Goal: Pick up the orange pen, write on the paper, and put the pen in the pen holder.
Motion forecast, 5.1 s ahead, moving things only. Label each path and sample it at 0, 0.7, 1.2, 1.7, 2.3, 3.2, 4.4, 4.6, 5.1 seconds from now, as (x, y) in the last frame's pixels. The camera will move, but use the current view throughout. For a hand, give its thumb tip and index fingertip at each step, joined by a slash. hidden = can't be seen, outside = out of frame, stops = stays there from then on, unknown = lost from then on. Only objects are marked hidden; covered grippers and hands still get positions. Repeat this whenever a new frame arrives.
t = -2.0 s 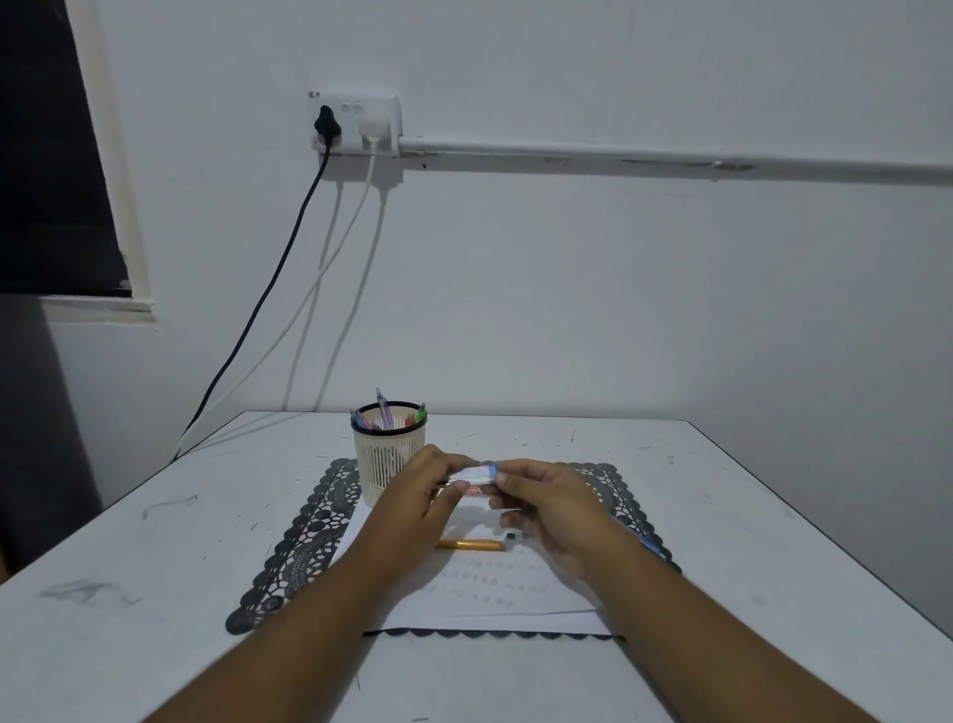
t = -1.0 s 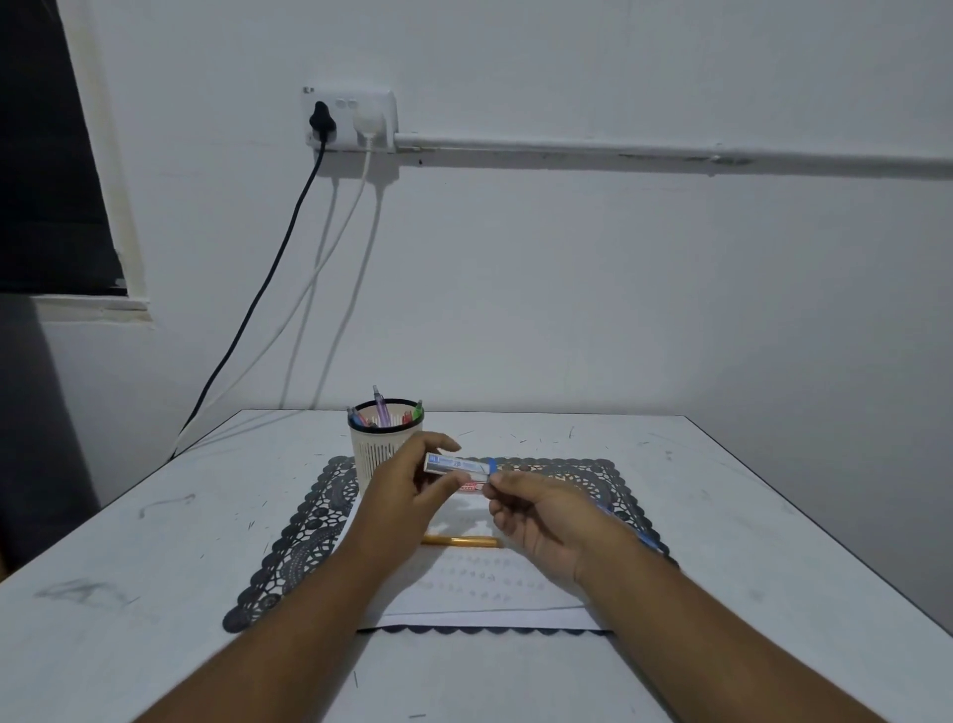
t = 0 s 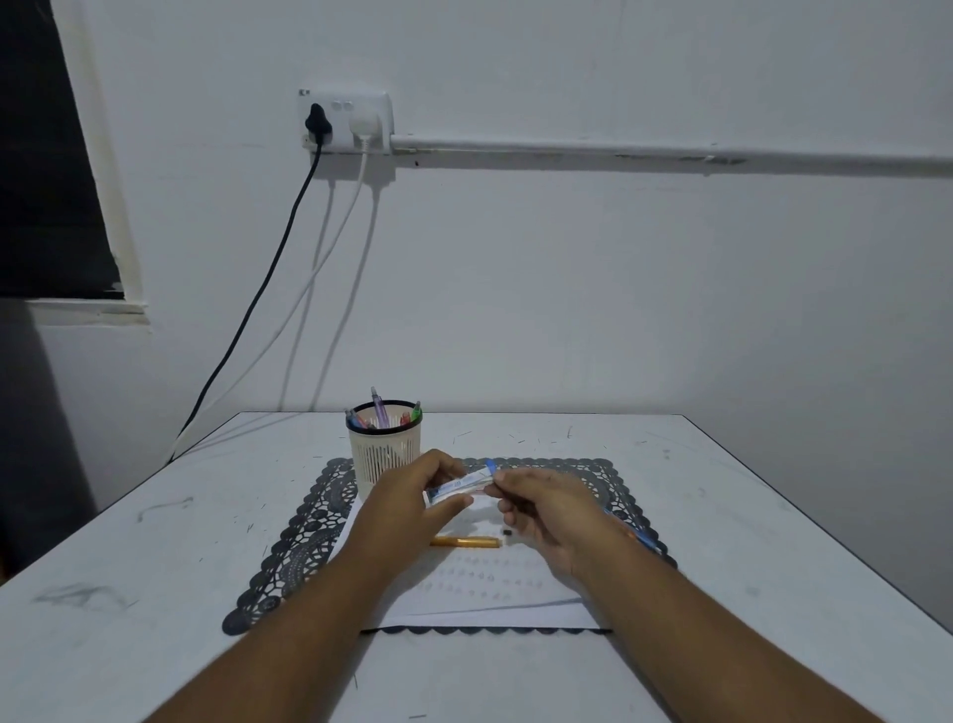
orange mechanical pencil: (451, 541) (451, 541) (451, 541) (451, 541) (451, 541) (451, 541) (451, 541) (451, 541) (487, 542)
clear lead case with blue cap: (463, 484) (465, 487) (464, 488) (466, 490) (465, 489) (456, 478) (472, 479) (485, 479) (488, 482)
left hand: (466, 502)/(464, 480) (471, 507)/(468, 483) (468, 505)/(464, 485) (472, 506)/(466, 490) (473, 505)/(467, 487) (465, 494)/(463, 466) (454, 465)/(466, 468) (465, 467)/(477, 472) (494, 529)/(492, 527)
right hand: (495, 481)/(490, 485) (494, 474)/(497, 483) (500, 472)/(494, 473) (484, 473)/(493, 477) (501, 459)/(494, 462) (529, 456)/(523, 443) (546, 469)/(544, 458) (547, 469)/(547, 458) (538, 473)/(536, 466)

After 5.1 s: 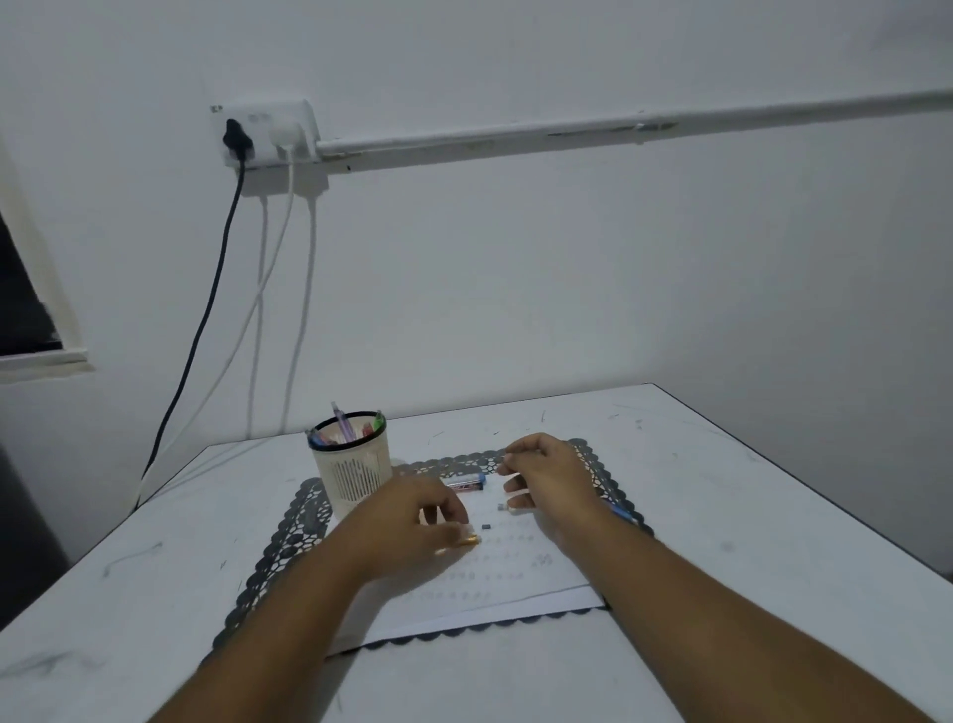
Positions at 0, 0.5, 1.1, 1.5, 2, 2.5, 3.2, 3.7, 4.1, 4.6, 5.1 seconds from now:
orange mechanical pencil: (465, 541) (452, 538) (443, 500) (442, 491) (445, 491) (446, 490) (444, 485) stops
left hand: (468, 527)/(466, 525) (448, 529)/(453, 531) (440, 498)/(451, 488) (440, 490)/(449, 481) (442, 492)/(450, 478) stops
right hand: (508, 463)/(506, 457) (497, 471)/(492, 467) (478, 468)/(475, 462) (475, 461)/(477, 456) (470, 463)/(471, 462) (469, 462)/(472, 460) (469, 459)/(469, 455) (469, 458)/(469, 456) (471, 455)/(471, 454) (469, 458)/(471, 456) (464, 464)/(455, 467)

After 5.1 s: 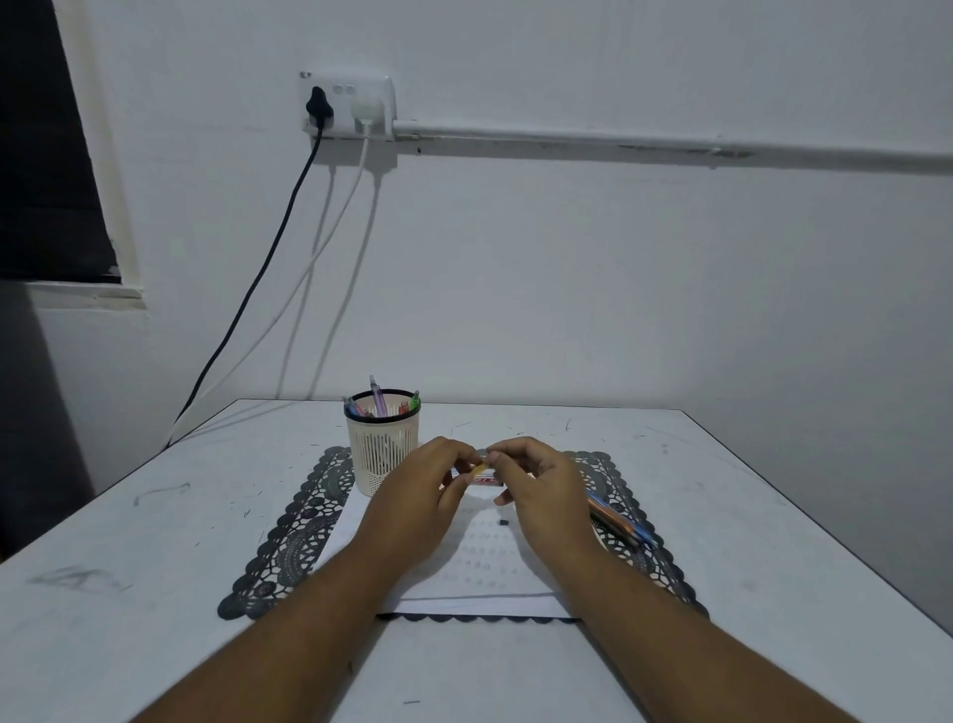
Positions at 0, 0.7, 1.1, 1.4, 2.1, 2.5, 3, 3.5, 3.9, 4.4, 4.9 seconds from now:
orange mechanical pencil: (472, 471) (448, 443) (449, 453) (452, 469) (458, 479) (457, 483) (459, 505) (459, 496) (462, 492) (465, 475) (488, 474)
small dark pencil eraser plug: (503, 522) (503, 522) (500, 486) (498, 462) (486, 471) hidden hidden hidden hidden hidden hidden
small translucent pencil cap: hidden hidden hidden hidden hidden hidden hidden hidden (487, 489) (504, 463) (521, 437)
left hand: (472, 473)/(481, 464) (443, 451)/(449, 442) (445, 462)/(466, 431) (466, 470)/(473, 454) (468, 477)/(482, 460) (467, 481)/(487, 464) (467, 497)/(477, 496) (462, 492)/(475, 493) (469, 493)/(479, 483) (472, 481)/(477, 460) (471, 501)/(480, 490)
right hand: (497, 457)/(488, 458) (514, 485)/(503, 488) (509, 503)/(504, 513) (501, 474)/(496, 467) (491, 472)/(487, 471) (488, 472)/(484, 477) (531, 490)/(525, 495) (508, 483)/(499, 488) (483, 490)/(482, 488) (495, 467)/(487, 463) (528, 434)/(515, 434)

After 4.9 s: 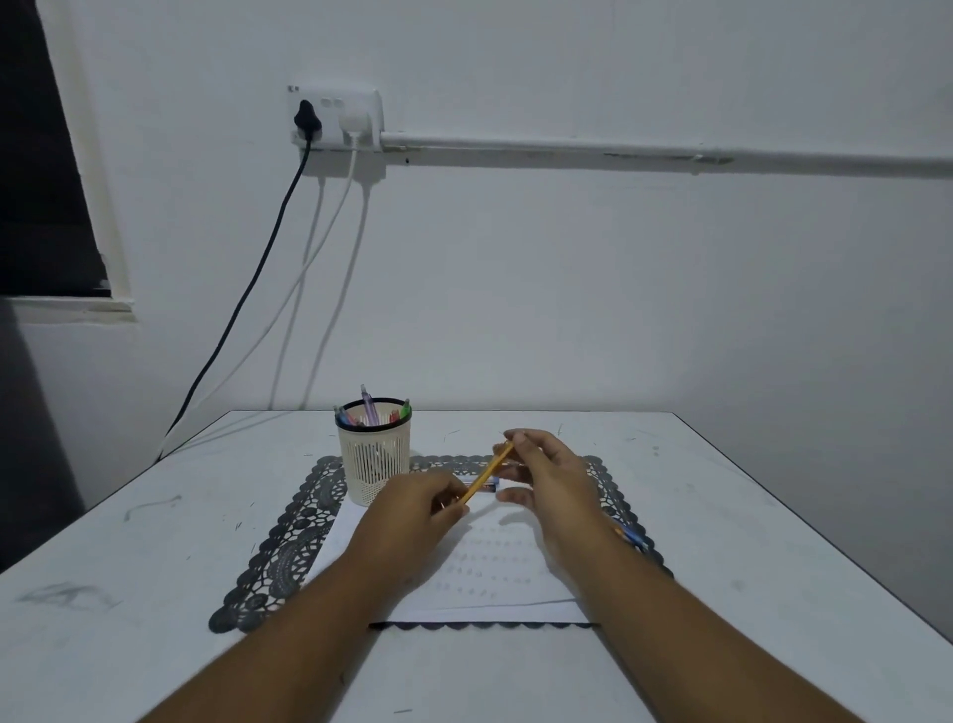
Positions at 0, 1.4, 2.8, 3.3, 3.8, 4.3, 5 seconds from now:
orange mechanical pencil: (479, 480) (529, 465) (524, 473) (525, 473) (526, 470) (525, 470) (530, 462)
small translucent pencil cap: (511, 443) (571, 430) hidden hidden hidden hidden (573, 422)
left hand: (463, 507)/(471, 496) (480, 510)/(480, 517) (481, 525)/(480, 531) (483, 522)/(481, 528) (484, 520)/(480, 526) (484, 524)/(479, 528) (480, 521)/(481, 521)
right hand: (518, 440)/(505, 440) (567, 426)/(549, 460) (556, 432)/(550, 467) (557, 431)/(553, 467) (557, 429)/(554, 465) (557, 429)/(554, 464) (571, 422)/(555, 455)

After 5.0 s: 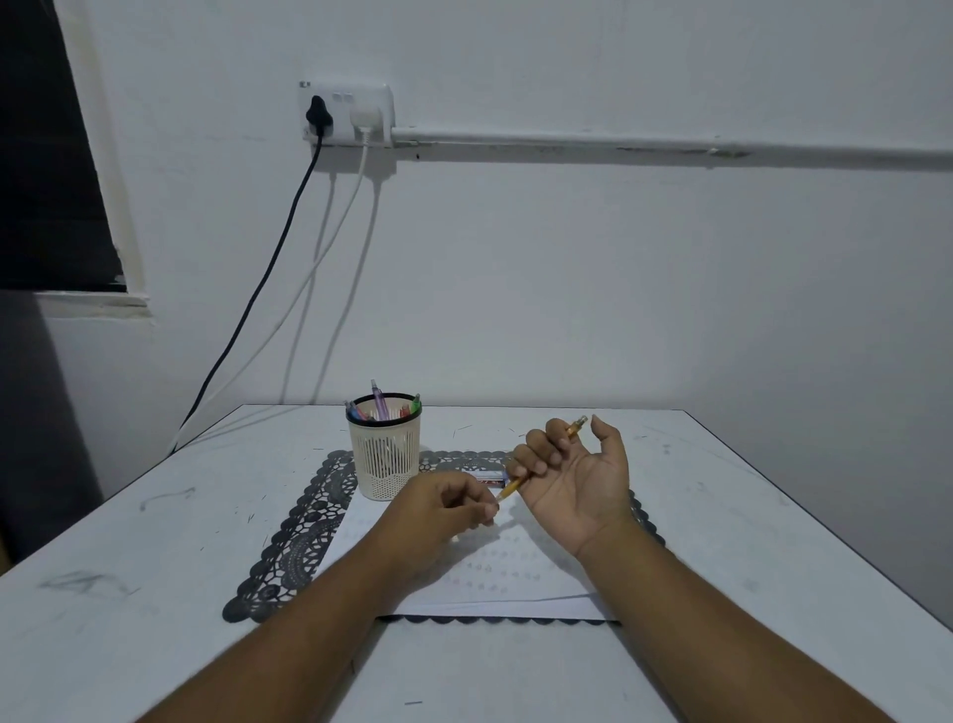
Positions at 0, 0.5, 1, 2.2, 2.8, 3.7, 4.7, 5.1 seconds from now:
orange mechanical pencil: (541, 459) (541, 447) (638, 501) (623, 513) (615, 536) (620, 537) (691, 498) (687, 501)
small translucent pencil cap: (584, 419) (589, 416) (689, 478) (664, 473) (667, 505) (666, 499) (735, 450) (714, 470)
left hand: (490, 517)/(491, 517) (485, 484)/(488, 495) (532, 563)/(531, 516) (536, 580)/(545, 528) stops
right hand: (582, 419)/(566, 452) (524, 435)/(508, 455) (598, 528)/(594, 528) (591, 547)/(596, 546) (578, 566)/(569, 563) (580, 571)/(588, 568) (739, 440)/(702, 498) (721, 446)/(705, 504)

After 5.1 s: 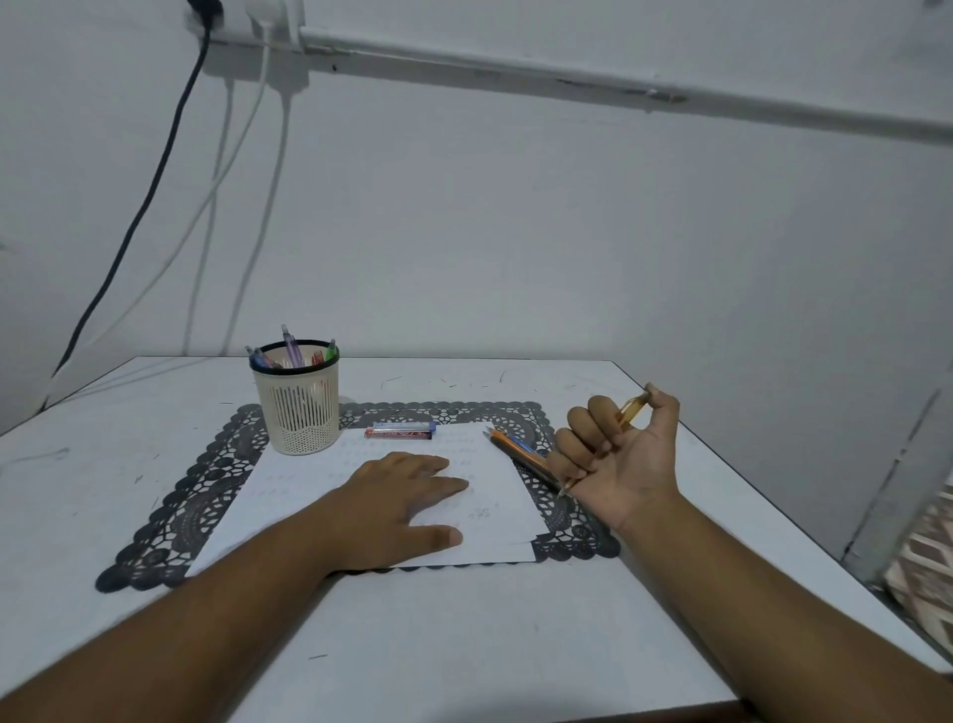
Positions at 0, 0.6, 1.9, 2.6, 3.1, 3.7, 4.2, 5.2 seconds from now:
orange mechanical pencil: (605, 441) (548, 474) (546, 474) (548, 473) (557, 467) (552, 468) (580, 441) (318, 290)
small translucent pencil cap: (631, 411) (598, 443) (587, 431) (587, 428) (595, 423) (588, 424) (636, 417) hidden
left hand: (457, 529)/(468, 476) (458, 530)/(468, 474) (459, 531)/(468, 476) (458, 531)/(468, 477) (458, 532)/(468, 477) (457, 530)/(468, 476) (460, 533)/(469, 475) (328, 418)/(249, 376)
right hand: (638, 387)/(621, 444) (503, 506)/(499, 500) (511, 511)/(519, 507) (516, 510)/(525, 506) (524, 503)/(535, 500) (518, 507)/(532, 504) (536, 464)/(540, 460) (319, 308)/(326, 224)

